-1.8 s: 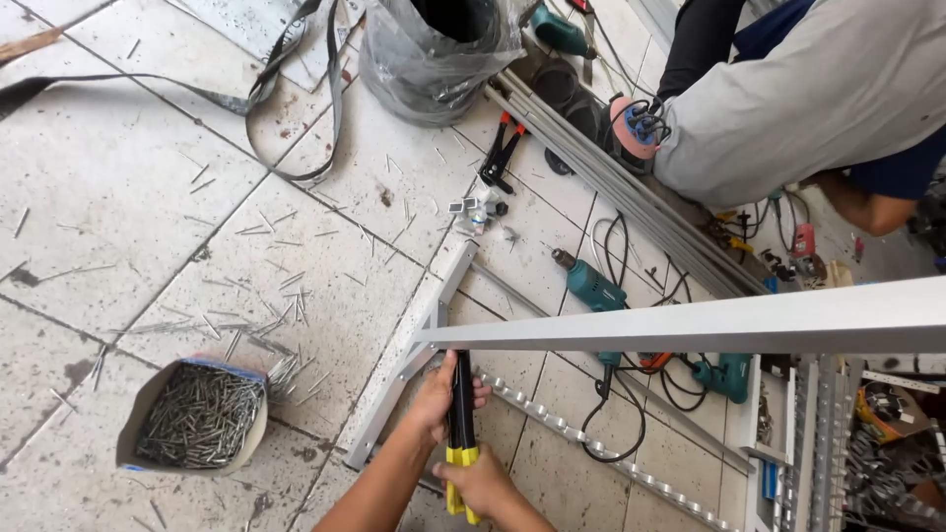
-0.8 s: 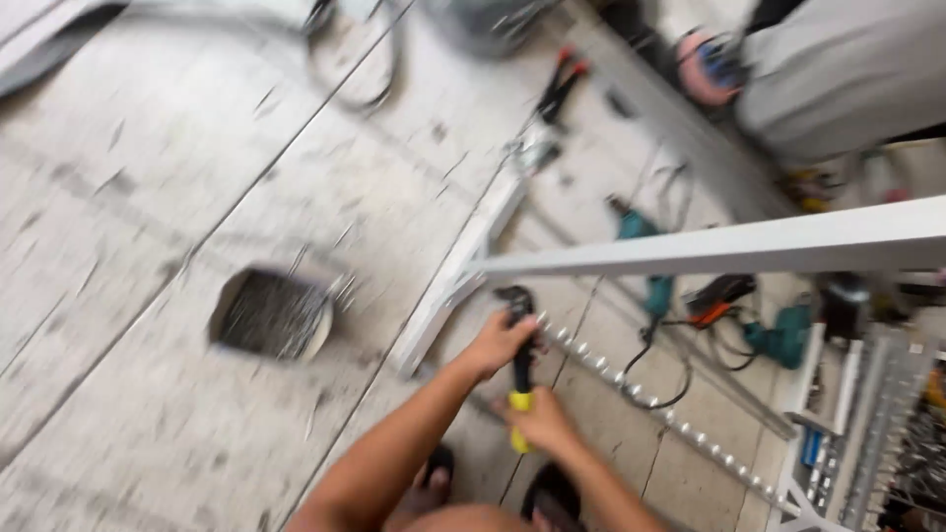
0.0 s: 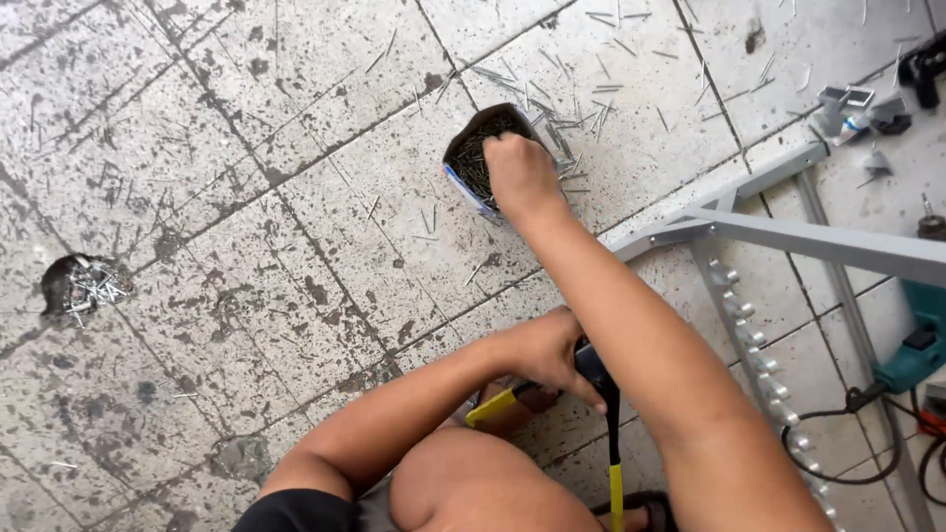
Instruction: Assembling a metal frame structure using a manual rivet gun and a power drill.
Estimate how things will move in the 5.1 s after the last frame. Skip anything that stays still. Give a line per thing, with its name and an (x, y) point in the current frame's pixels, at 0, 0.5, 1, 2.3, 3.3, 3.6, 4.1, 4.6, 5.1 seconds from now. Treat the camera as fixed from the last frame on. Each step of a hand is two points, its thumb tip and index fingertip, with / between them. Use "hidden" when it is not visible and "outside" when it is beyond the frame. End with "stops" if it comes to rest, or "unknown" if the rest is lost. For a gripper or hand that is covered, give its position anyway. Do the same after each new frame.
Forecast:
rivet gun with yellow handles: (591, 392) (578, 395) (599, 423) (666, 378) (666, 334) (695, 308) (678, 319) (653, 327) (634, 331)
silver blind rivet: hidden hidden (649, 351) (641, 282) (598, 269) hidden hidden hidden hidden
left hand: (609, 406)/(621, 352) (606, 412)/(631, 342) (589, 437)/(591, 392) (626, 328)/(589, 266) (638, 323)/(580, 259) (609, 274)/(576, 258) (603, 276)/(581, 260) (597, 274)/(578, 252) (615, 297)/(584, 258)
right hand: (494, 163)/(493, 167) (496, 152)/(504, 151) (661, 343)/(654, 343) (669, 420)/(619, 406) (689, 358)/(665, 390) (712, 329)/(697, 370) (703, 332)/(694, 366) (674, 360)/(667, 384) (641, 359)/(628, 385)

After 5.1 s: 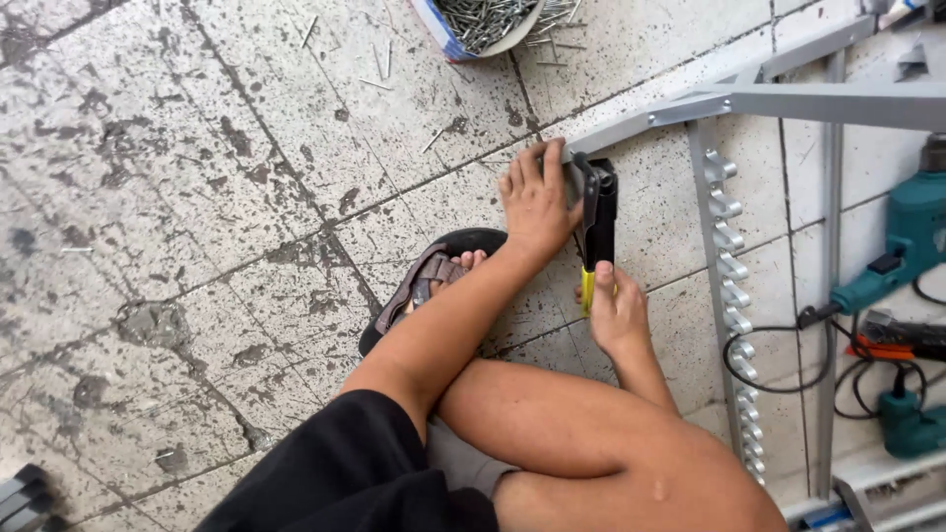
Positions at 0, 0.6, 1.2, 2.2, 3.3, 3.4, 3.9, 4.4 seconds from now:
rivet gun with yellow handles: (599, 229) (617, 240) (908, 319) (935, 86) (893, 61) (884, 79) (829, 95) (848, 106)
left hand: (584, 193)/(558, 142) (584, 195)/(559, 139) (749, 259)/(761, 200) (834, 100)/(786, 35) outside/(872, 36) outside/(852, 36) outside/(838, 56) (837, 12)/(826, 74)
right hand: (601, 257)/(581, 288) (609, 245)/(607, 257) outside/(897, 307) outside/(912, 130) outside/(902, 109) outside/(886, 127) (793, 178)/(786, 183) outside/(893, 170)

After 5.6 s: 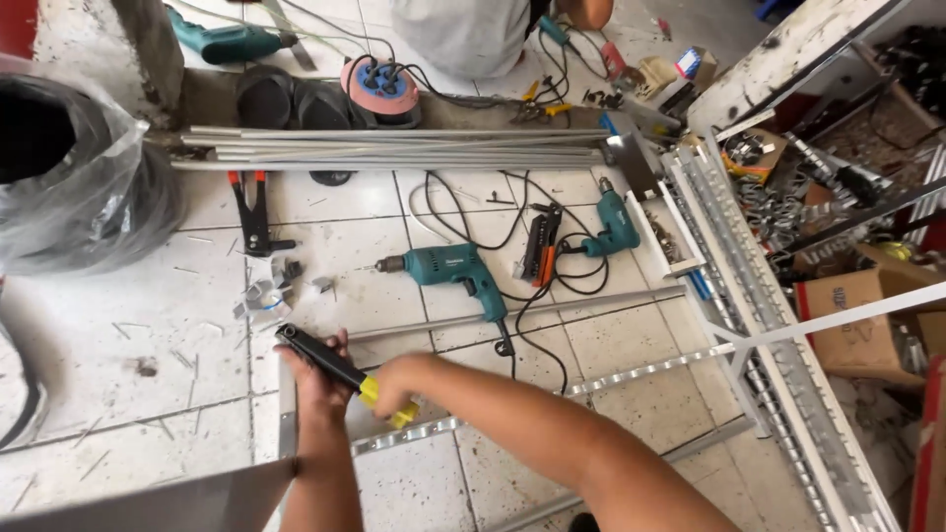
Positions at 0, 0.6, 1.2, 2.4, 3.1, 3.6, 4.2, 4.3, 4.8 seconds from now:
rivet gun with yellow handles: (337, 368) (334, 367) (337, 364) outside outside outside outside outside outside
left hand: (278, 347)/(322, 339) (276, 347)/(320, 341) (281, 344)/(326, 336) outside outside outside outside outside outside
right hand: (378, 419)/(386, 401) (369, 417)/(375, 396) (347, 423)/(383, 388) outside/(567, 531) outside outside outside outside outside

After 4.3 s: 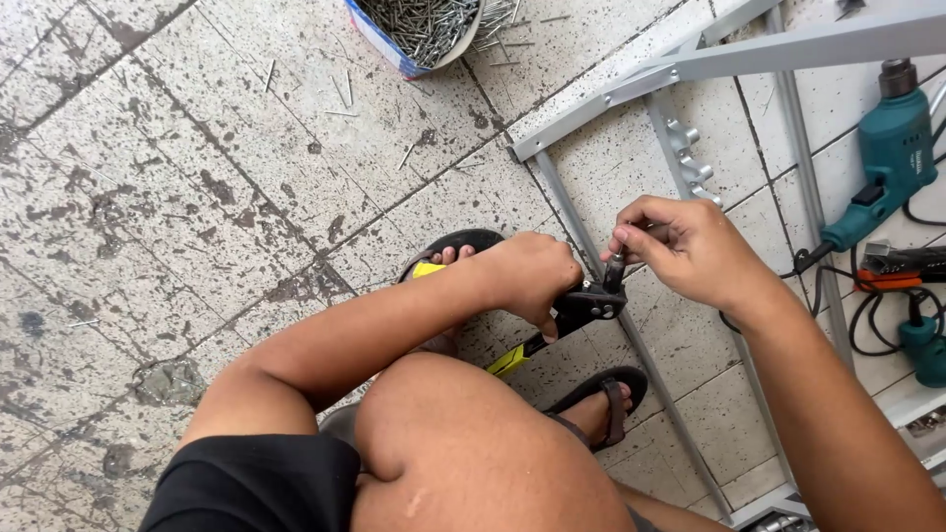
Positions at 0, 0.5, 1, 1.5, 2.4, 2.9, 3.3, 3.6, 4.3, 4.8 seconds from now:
rivet gun with yellow handles: (554, 325) (611, 239) (597, 236) (611, 206) (605, 217) (585, 212) (579, 215) (581, 235) (573, 219) (783, 263)
silver blind rivet: (619, 250) (600, 123) (552, 157) hidden hidden hidden hidden hidden hidden hidden
left hand: (550, 339)/(551, 289) (662, 228)/(632, 231) (573, 203)/(525, 146) (559, 176)/(524, 139) (559, 187)/(528, 153) (555, 134)/(588, 179) (549, 145)/(582, 190) (544, 148)/(572, 195) (543, 142)/(578, 189) (733, 274)/(756, 207)
right hand: (616, 232)/(609, 235) (574, 309)/(563, 265) (612, 268)/(575, 286) (635, 225)/(629, 260) (621, 244)/(629, 266) (563, 265)/(580, 279) (559, 265)/(579, 269) (570, 295)/(587, 300) (551, 269)/(563, 280) (789, 360)/(784, 374)

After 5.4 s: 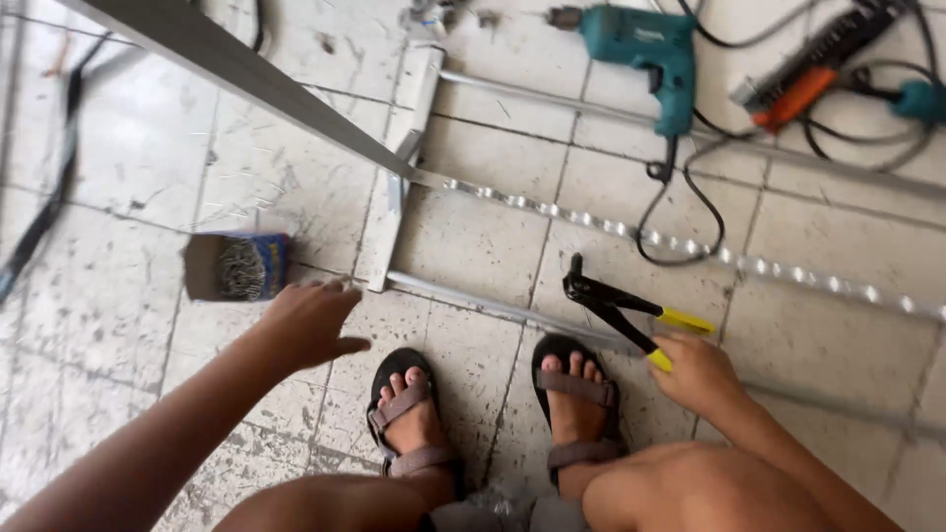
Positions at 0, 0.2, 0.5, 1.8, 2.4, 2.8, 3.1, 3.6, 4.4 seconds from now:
rivet gun with yellow handles: (624, 310) (584, 272) (601, 264) stops
small metal angle bracket: (486, 18) (486, 18) (484, 26) (491, 177) (445, 159) (439, 166) (442, 173) (437, 173) (423, 174)
left hand: (369, 351)/(353, 309) (324, 401)/(304, 365) (385, 501)/(371, 452) (552, 373)/(567, 362) (379, 339)/(395, 313) (370, 336)/(379, 310) (393, 320)/(403, 296) (400, 301)/(412, 281) (363, 336)/(372, 313)
right hand: (650, 364)/(649, 345) (589, 307)/(596, 288) (492, 49)/(488, 25) (474, 178)/(465, 188) (438, 167)/(440, 152) (434, 176)/(436, 164) (441, 195)/(442, 164) (441, 193)/(442, 174) (420, 184)/(424, 168)

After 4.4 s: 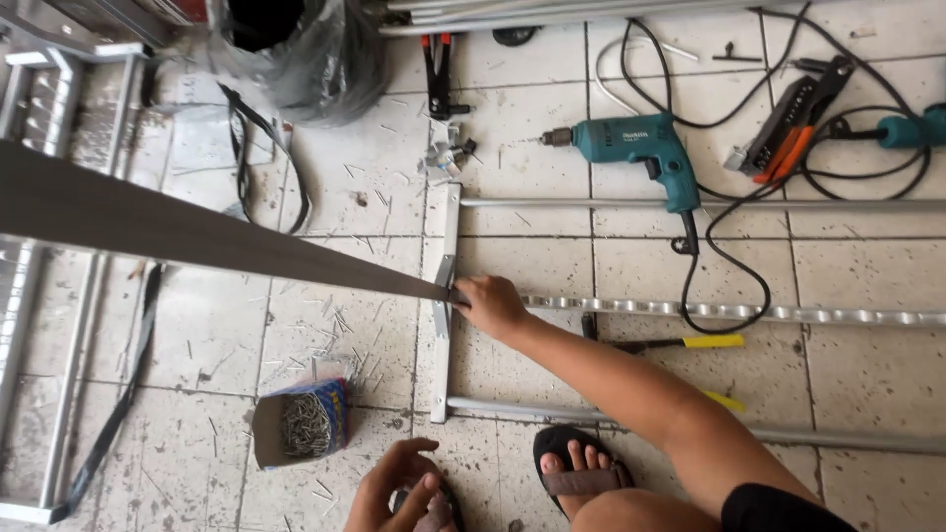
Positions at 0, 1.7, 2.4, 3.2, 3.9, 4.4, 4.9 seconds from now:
teal corded power drill with bit: (628, 140) (719, 297) (541, 309) (531, 303) (528, 303) (576, 260) (588, 260)
small metal angle bracket: (455, 294) (445, 306) stops
left hand: (435, 477)/(437, 448) (471, 292)/(453, 296) (471, 288)/(455, 288) (468, 287)/(455, 291) (471, 289)/(454, 290) (460, 305)/(452, 303) (461, 303)/(447, 309)
right hand: (456, 306)/(456, 291) (775, 393)/(742, 379) (581, 377)/(596, 339) (573, 371)/(585, 332) (575, 373)/(584, 324) (567, 356)/(564, 300) (565, 352)/(560, 293)

